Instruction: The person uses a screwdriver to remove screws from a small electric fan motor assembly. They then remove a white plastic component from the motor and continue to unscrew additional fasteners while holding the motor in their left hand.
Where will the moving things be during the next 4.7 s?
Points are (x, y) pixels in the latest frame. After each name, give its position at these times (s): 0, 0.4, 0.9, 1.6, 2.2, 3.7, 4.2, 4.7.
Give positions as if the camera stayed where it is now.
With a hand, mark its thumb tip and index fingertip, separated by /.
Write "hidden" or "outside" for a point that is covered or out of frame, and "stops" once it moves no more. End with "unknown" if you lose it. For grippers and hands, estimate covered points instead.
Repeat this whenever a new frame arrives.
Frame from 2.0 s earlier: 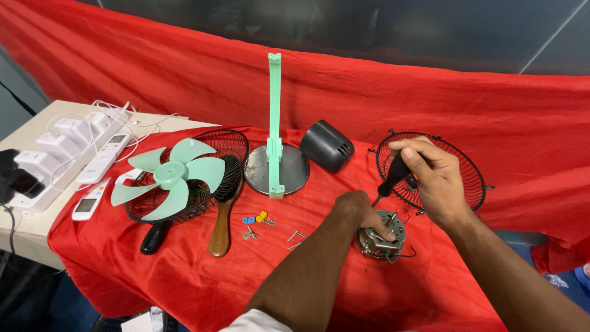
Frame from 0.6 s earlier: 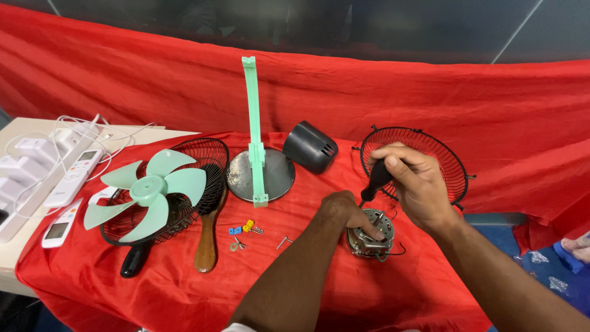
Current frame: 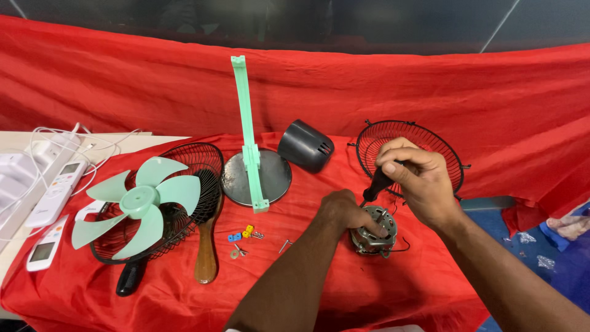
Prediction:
black-handled screwdriver: (380, 180) (382, 178) (381, 177) (389, 173) (382, 177) (384, 168) stops
right hand: (386, 167)/(381, 164) (409, 155)/(392, 157) (403, 157)/(386, 156) (416, 149)/(400, 144) (393, 157)/(387, 151) (396, 138)/(385, 131) (392, 136)/(383, 136) (405, 134)/(396, 138)

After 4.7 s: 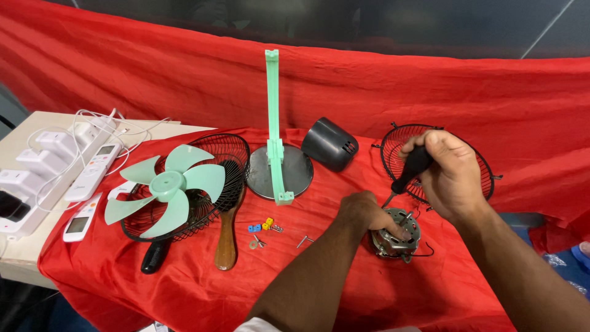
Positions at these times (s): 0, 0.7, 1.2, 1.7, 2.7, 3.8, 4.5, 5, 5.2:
right hand: (432, 137)/(422, 141) (430, 140)/(418, 148) (439, 144)/(420, 143) (429, 144)/(415, 138) (429, 147)/(419, 149) (415, 151)/(410, 143) (417, 155)/(412, 152) (417, 156)/(417, 152) (422, 155)/(416, 150)

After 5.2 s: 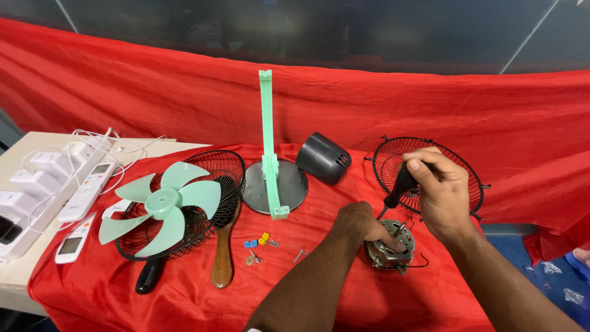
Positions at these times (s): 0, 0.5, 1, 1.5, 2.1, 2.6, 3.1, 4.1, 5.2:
right hand: (412, 163)/(406, 159) (414, 162)/(411, 164) (414, 159)/(399, 164) (405, 162)/(394, 156) (408, 161)/(399, 159) (424, 160)/(409, 165) (423, 163)/(407, 172) (413, 170)/(404, 169) (418, 164)/(400, 167)

